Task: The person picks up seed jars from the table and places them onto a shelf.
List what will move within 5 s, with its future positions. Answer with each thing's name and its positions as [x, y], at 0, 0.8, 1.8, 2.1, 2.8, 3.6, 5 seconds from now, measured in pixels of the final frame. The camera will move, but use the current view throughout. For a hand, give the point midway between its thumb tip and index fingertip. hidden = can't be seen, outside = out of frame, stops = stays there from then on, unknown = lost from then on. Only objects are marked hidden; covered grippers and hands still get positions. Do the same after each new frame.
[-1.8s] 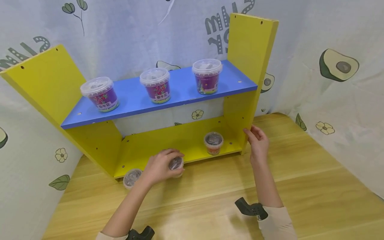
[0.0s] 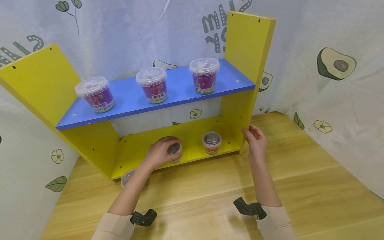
left hand: [188, 150] [189, 150] [188, 146] [186, 157] [189, 175] [177, 177] [154, 176]

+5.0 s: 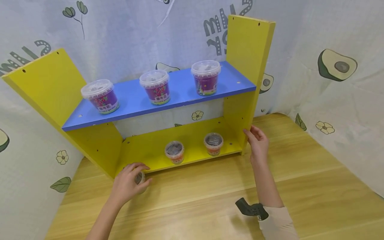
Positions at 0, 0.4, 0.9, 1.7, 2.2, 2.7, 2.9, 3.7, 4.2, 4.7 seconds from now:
small clear seed jar with orange label: [137, 179] [137, 179] [137, 179] [137, 181] [136, 181] [136, 182] [137, 181] [138, 178] [136, 174] [135, 169]
left hand: [156, 177] [156, 178] [155, 178] [151, 180] [151, 181] [151, 181] [151, 180] [151, 177] [148, 172] [148, 168]

